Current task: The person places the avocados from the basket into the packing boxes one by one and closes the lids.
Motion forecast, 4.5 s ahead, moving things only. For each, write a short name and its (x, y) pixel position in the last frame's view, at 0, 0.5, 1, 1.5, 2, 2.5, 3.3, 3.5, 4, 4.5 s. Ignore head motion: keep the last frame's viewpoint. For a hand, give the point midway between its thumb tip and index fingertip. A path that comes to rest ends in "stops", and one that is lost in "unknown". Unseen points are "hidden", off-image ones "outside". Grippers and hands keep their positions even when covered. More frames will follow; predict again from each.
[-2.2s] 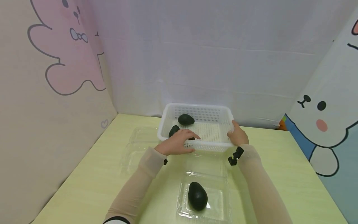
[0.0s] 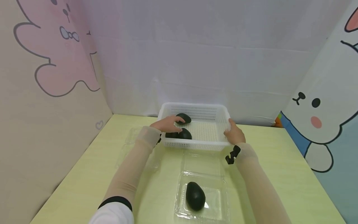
left hand: (183, 127) (184, 125) (186, 122) (186, 122) (185, 125) (183, 128) (183, 129) (182, 130) (180, 133) (180, 135)

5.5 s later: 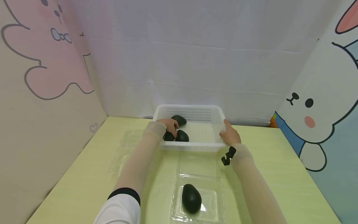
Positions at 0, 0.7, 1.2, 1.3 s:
dark green avocado: (169, 135) (171, 131) (175, 130) (174, 130)
left hand: (177, 133) (180, 128) (183, 128) (183, 128)

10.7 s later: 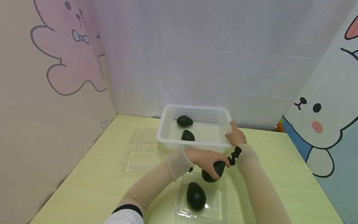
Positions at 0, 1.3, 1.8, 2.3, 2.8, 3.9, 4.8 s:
dark green avocado: (213, 172) (216, 182) (216, 186) (216, 188) (216, 190) stops
left hand: (223, 173) (225, 185) (225, 190) (224, 193) stops

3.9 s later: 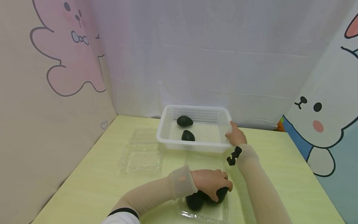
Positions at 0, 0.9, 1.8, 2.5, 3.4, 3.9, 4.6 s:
left hand: (223, 197) (223, 196) (222, 193) (217, 186) (199, 163) (192, 158) (189, 160)
right hand: (229, 127) (229, 127) (230, 126) (231, 126) (240, 132) (236, 146) (223, 158)

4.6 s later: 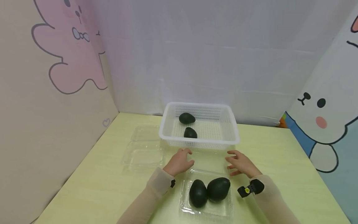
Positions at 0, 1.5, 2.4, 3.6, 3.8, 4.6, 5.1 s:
clear plastic clamshell box: (207, 185) (209, 185) (210, 186) (209, 178) (209, 173) (208, 165) (207, 168)
left hand: (192, 158) (191, 160) (192, 162) (192, 155) (192, 151) (186, 147) (185, 148)
right hand: (226, 156) (224, 156) (226, 157) (229, 150) (229, 148) (229, 147) (233, 151)

